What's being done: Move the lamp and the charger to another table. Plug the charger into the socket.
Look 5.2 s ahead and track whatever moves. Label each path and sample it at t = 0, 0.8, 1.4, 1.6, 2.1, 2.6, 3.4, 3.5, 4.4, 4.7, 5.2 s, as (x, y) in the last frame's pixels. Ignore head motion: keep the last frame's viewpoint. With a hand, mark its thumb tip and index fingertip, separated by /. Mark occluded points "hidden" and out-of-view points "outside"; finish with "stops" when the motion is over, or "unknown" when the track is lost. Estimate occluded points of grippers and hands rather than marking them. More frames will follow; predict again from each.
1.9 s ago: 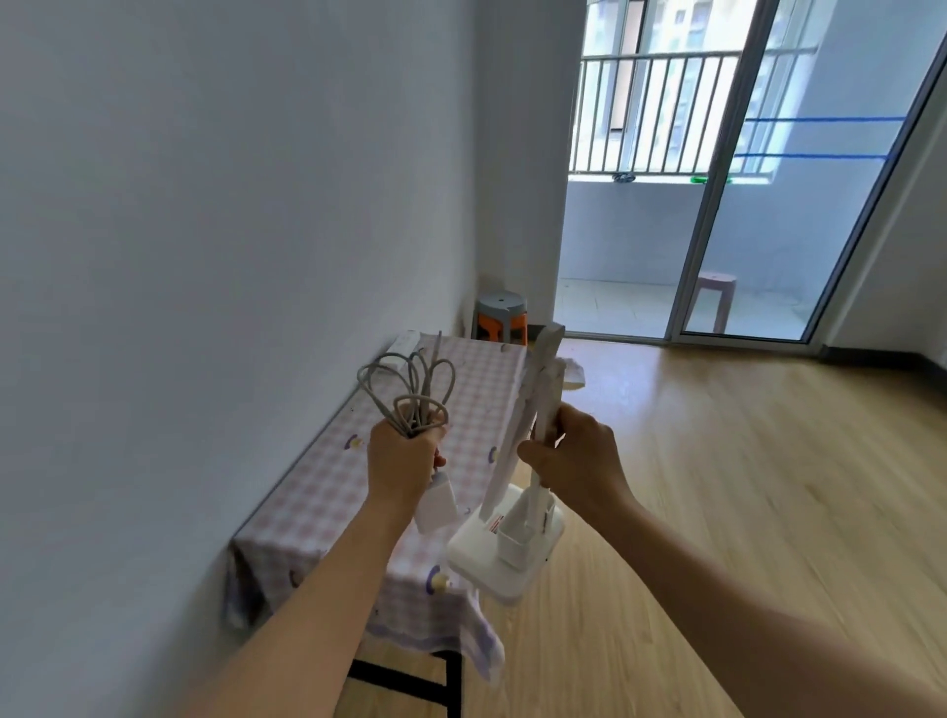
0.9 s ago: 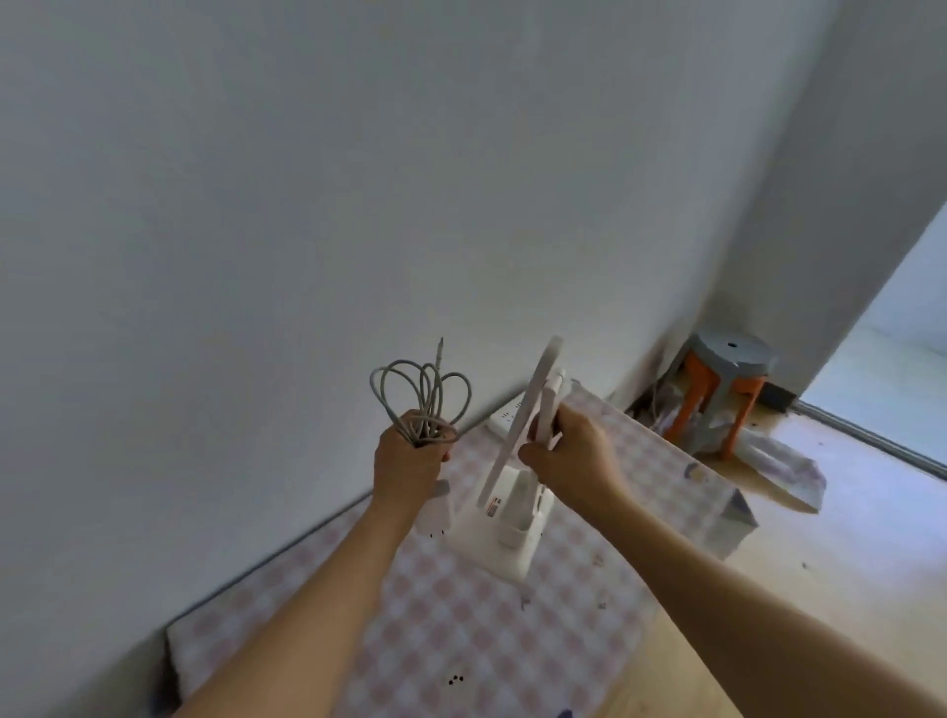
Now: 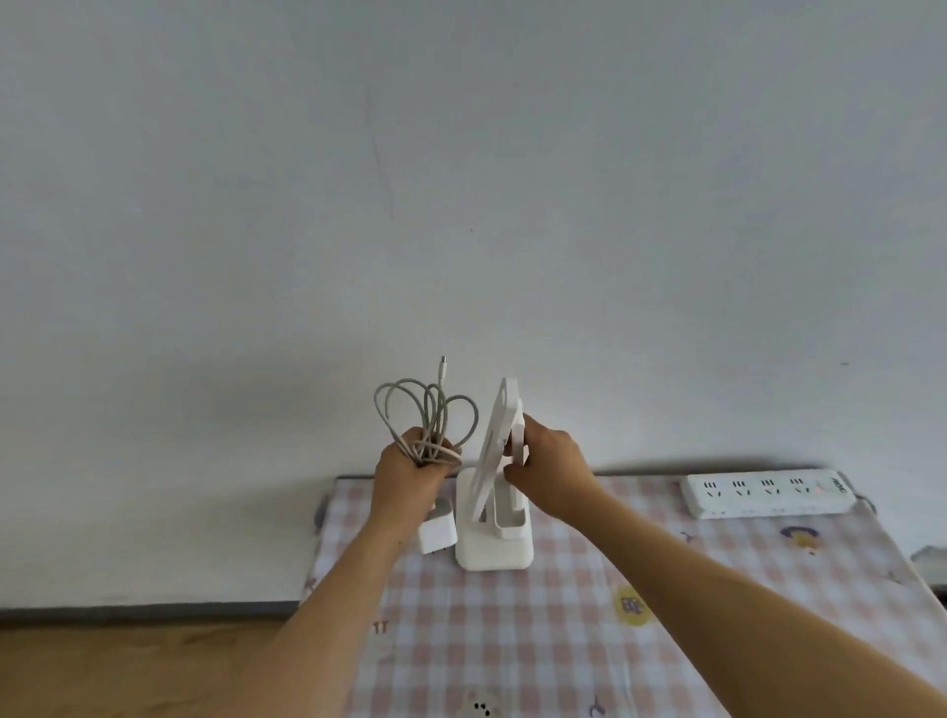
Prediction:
white charger with gray cable: (431, 441) (435, 455) (631, 475) (630, 475) (651, 518) (669, 538) (757, 470) (772, 466) (712, 433) (703, 442) (698, 446)
left hand: (454, 456)/(451, 455) (461, 463)/(452, 465) (645, 489)/(648, 488) (658, 492)/(650, 485) (689, 507)/(665, 520) (659, 497)/(597, 491) (723, 476)/(714, 453) (726, 467)/(725, 443) (745, 473)/(738, 454) (760, 478)/(758, 456) (730, 512)/(717, 466)
right hand: (517, 467)/(509, 446) (559, 474)/(547, 437) (672, 492)/(663, 492) (693, 533)/(672, 522) (679, 582)/(668, 542) (724, 558)/(712, 529) (811, 454)/(780, 446) (818, 430)/(792, 429) (811, 437)/(822, 437) (802, 442)/(814, 442) (794, 453)/(810, 450)

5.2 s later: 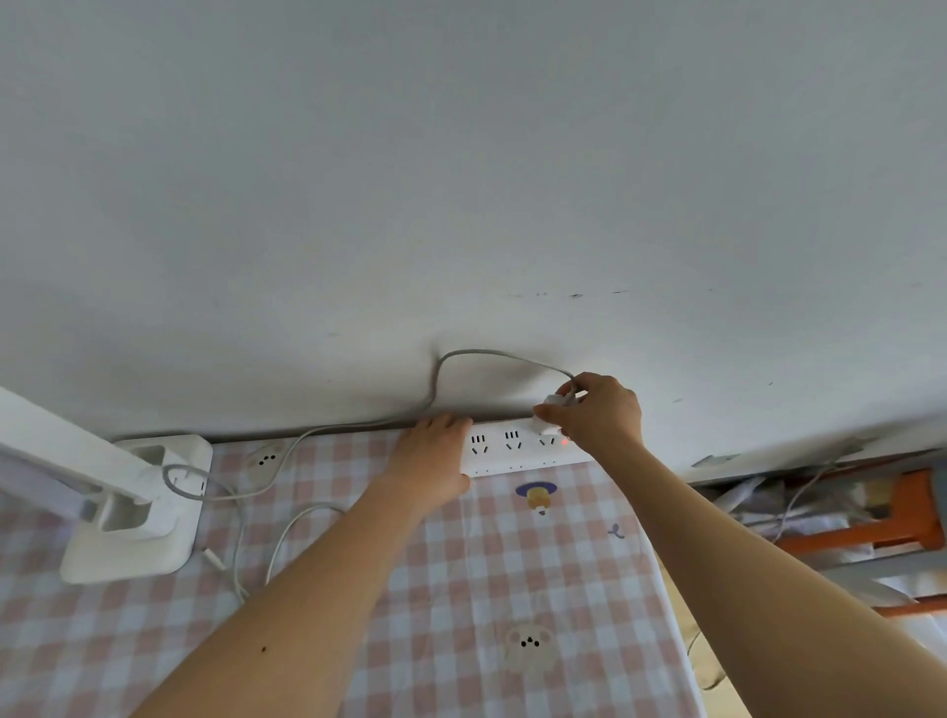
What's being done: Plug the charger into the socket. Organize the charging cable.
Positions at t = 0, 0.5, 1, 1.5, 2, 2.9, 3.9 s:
white charger with gray cable: (432, 400) (434, 402) (436, 403) (436, 406) (422, 412) (325, 542) (273, 506)
left hand: (463, 476)/(466, 419) (461, 472)/(465, 419) (462, 474)/(466, 416) (463, 470)/(467, 415) (355, 452)/(364, 422) (232, 547)/(250, 508) (297, 346)/(293, 335)
right hand: (536, 407)/(557, 401) (529, 418)/(553, 406) (527, 426)/(551, 412) (527, 426)/(551, 411) (526, 429)/(550, 414) (356, 555)/(380, 530) (352, 468)/(336, 423)

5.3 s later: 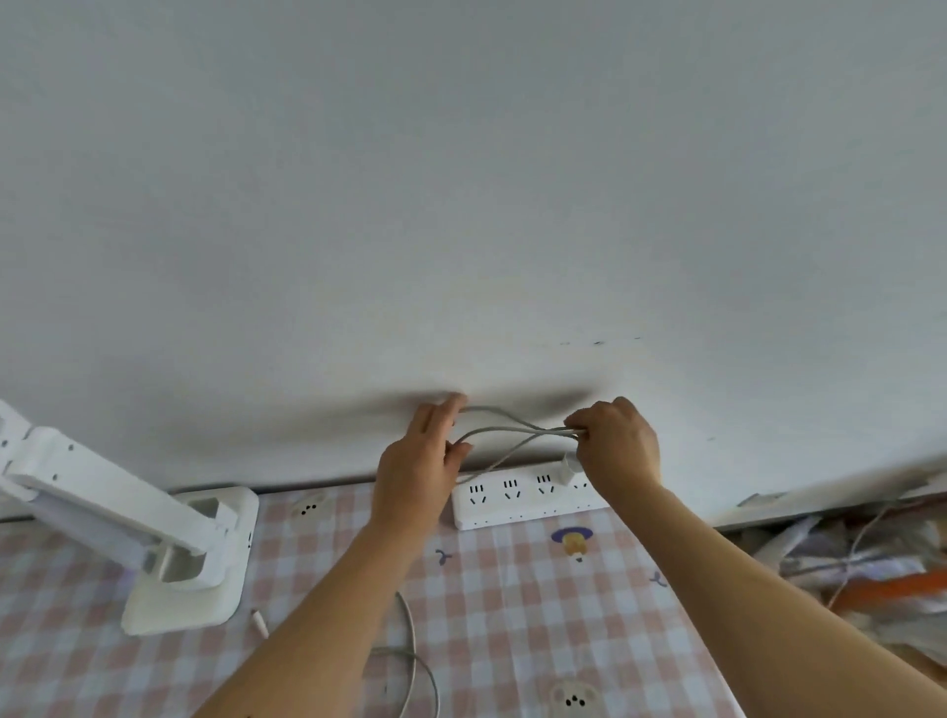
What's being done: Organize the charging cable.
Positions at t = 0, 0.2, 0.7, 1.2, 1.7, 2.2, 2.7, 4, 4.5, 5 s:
white charger with gray cable: (511, 432) (506, 434) (487, 437) (467, 416) (426, 409) (416, 450) (387, 410) (434, 401) (457, 415) (469, 409)
left hand: (468, 444)/(461, 401) (458, 456)/(457, 434) (461, 476)/(444, 456) (457, 422)/(455, 449) (426, 434)/(416, 454) (433, 429)/(422, 466) (409, 411)/(379, 435) (395, 379)/(395, 385) (359, 421)/(350, 424) (377, 434)/(387, 442)
right hand: (595, 436)/(569, 427) (578, 423)/(560, 423) (531, 447)/(516, 441) (521, 441)/(522, 420) (511, 377)/(513, 382) (469, 417)/(434, 380) (466, 375)/(459, 396) (478, 483)/(481, 433) (597, 407)/(592, 409) (588, 409)/(596, 409)

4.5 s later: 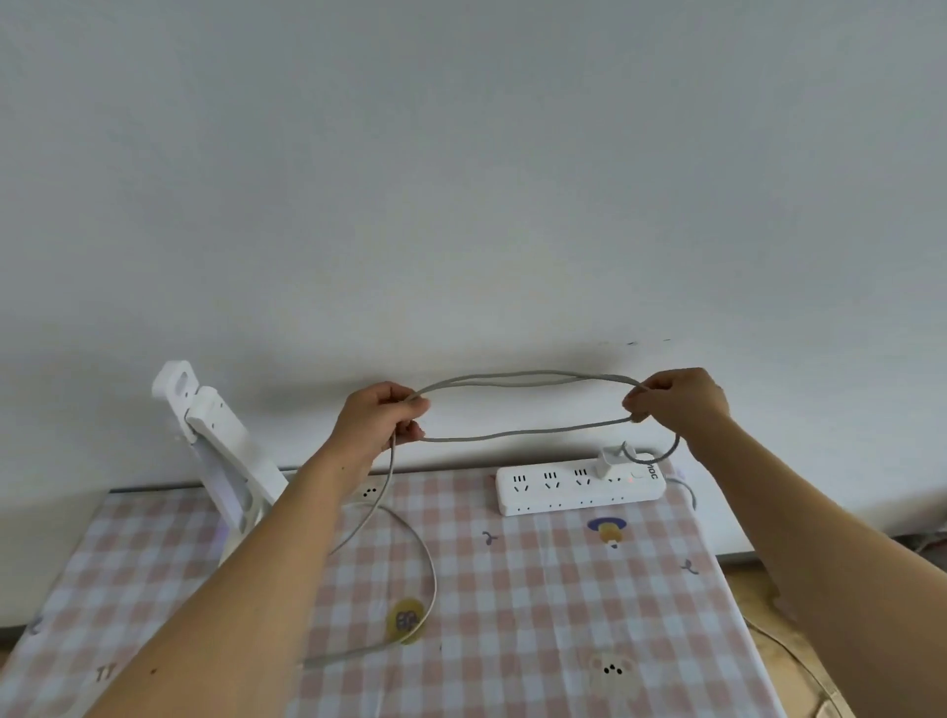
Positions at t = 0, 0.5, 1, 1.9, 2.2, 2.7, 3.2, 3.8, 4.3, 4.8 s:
white charger with gray cable: (511, 400) (516, 402) (529, 459) (531, 454) (509, 455) (469, 481) (412, 465) (525, 394) (555, 392) (531, 426)
left hand: (425, 405)/(419, 407) (435, 423)/(443, 430) (461, 469)/(465, 480) (475, 449)/(474, 479) (455, 448)/(454, 468) (390, 456)/(399, 467) (377, 458)/(381, 466) (498, 456)/(478, 425) (475, 428)/(480, 434) (451, 455)/(465, 451)
right hand: (630, 400)/(626, 401) (621, 406)/(629, 406) (639, 455)/(650, 445) (674, 449)/(670, 450) (702, 444)/(691, 449) (485, 497)/(491, 510) (437, 477)/(446, 503) (612, 373)/(598, 377) (635, 403)/(618, 389) (587, 411)/(580, 415)

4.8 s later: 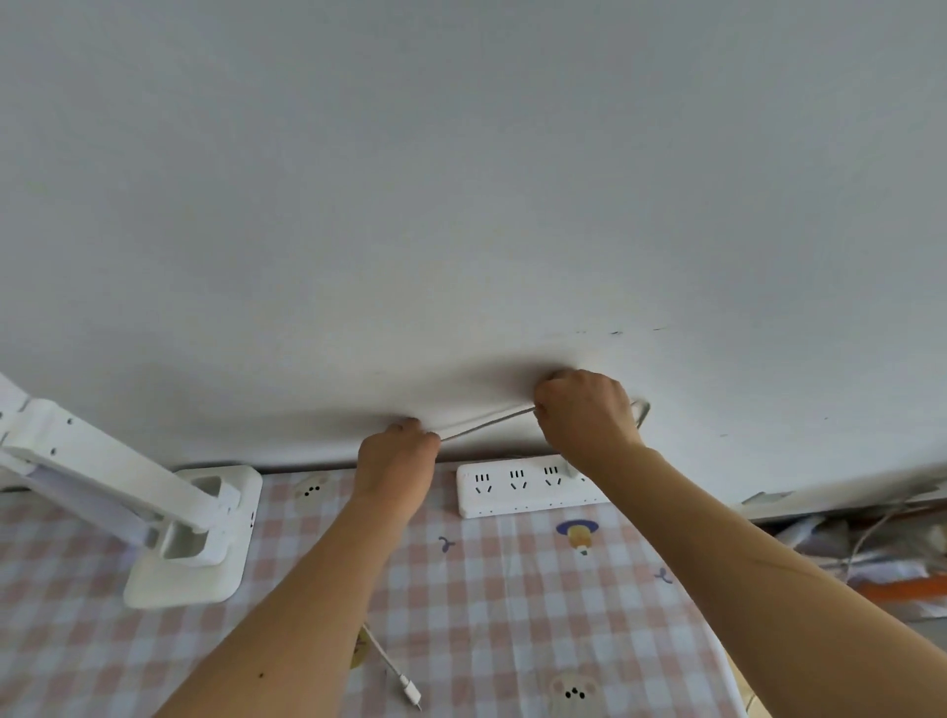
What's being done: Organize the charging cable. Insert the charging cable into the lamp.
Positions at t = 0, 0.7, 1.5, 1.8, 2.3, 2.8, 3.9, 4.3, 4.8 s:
white folding desk lamp: (130, 489) (130, 489) (130, 489) (130, 489) (130, 489) (127, 481) (13, 519) outside outside
white charger with gray cable: (496, 420) (449, 448) (465, 455) (457, 460) (441, 466) (485, 473) (480, 472) (478, 477) (475, 479)
left hand: (404, 452)/(421, 446) (387, 448)/(379, 458) (390, 465)/(399, 469) (351, 480)/(365, 482) (250, 513)/(255, 518) (190, 530)/(169, 501) (91, 471)/(123, 498) (79, 473)/(105, 513) (105, 467)/(110, 512)
right hand: (560, 406)/(552, 409) (498, 449)/(536, 459) (426, 534)/(396, 533) (393, 583)/(347, 582) (358, 585)/(346, 586) (286, 558)/(297, 550) (262, 504)/(264, 534) (271, 510)/(266, 543) (281, 507)/(284, 529)

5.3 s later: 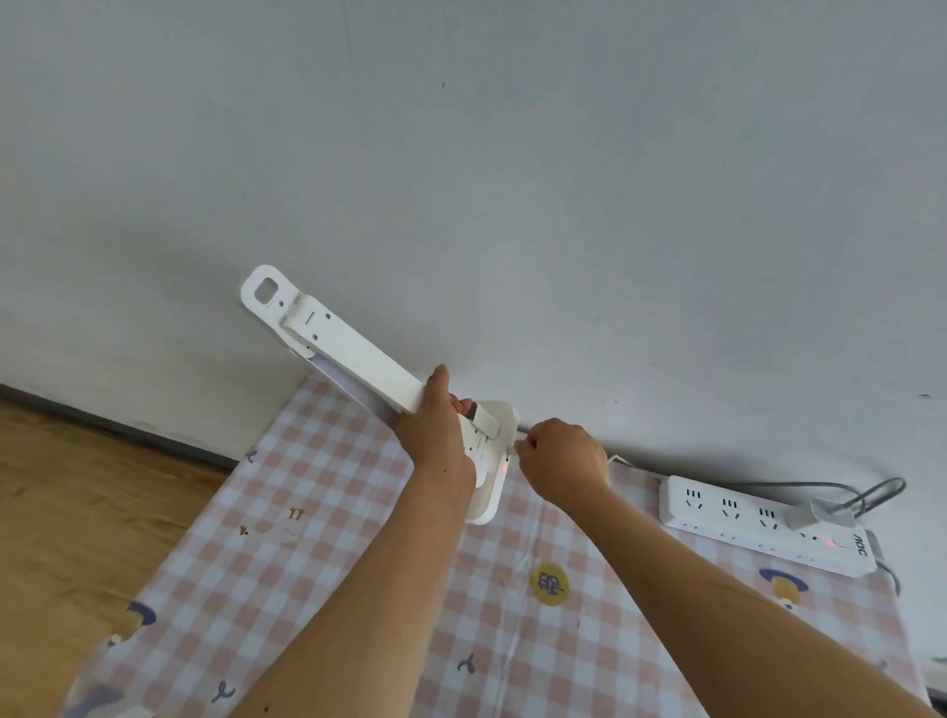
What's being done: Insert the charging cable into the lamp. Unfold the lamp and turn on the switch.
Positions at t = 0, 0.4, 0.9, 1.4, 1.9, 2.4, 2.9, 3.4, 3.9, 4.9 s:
white folding desk lamp: (391, 382) (424, 388) (466, 392) (473, 396) (461, 419) (460, 404) (458, 399) (453, 395) stops
white charger with gray cable: (737, 484) (741, 481) (743, 478) (754, 478) (783, 478) stops
left hand: (448, 370)/(449, 405) (466, 375)/(468, 406) (502, 386)/(505, 417) (508, 433)/(508, 421) (445, 421)/(439, 358) (459, 430)/(467, 391) (439, 421)/(442, 395) (395, 392)/(400, 363) (410, 375)/(418, 349) (405, 349)/(415, 363)
right hand: (535, 441)/(541, 463) (533, 458)/(527, 444) (556, 463)/(547, 446) (547, 449)/(534, 431) (475, 422)/(480, 387) (477, 414)/(484, 397) (481, 414)/(487, 403) (477, 414)/(487, 400) (467, 401)/(478, 385) (474, 401)/(482, 390)

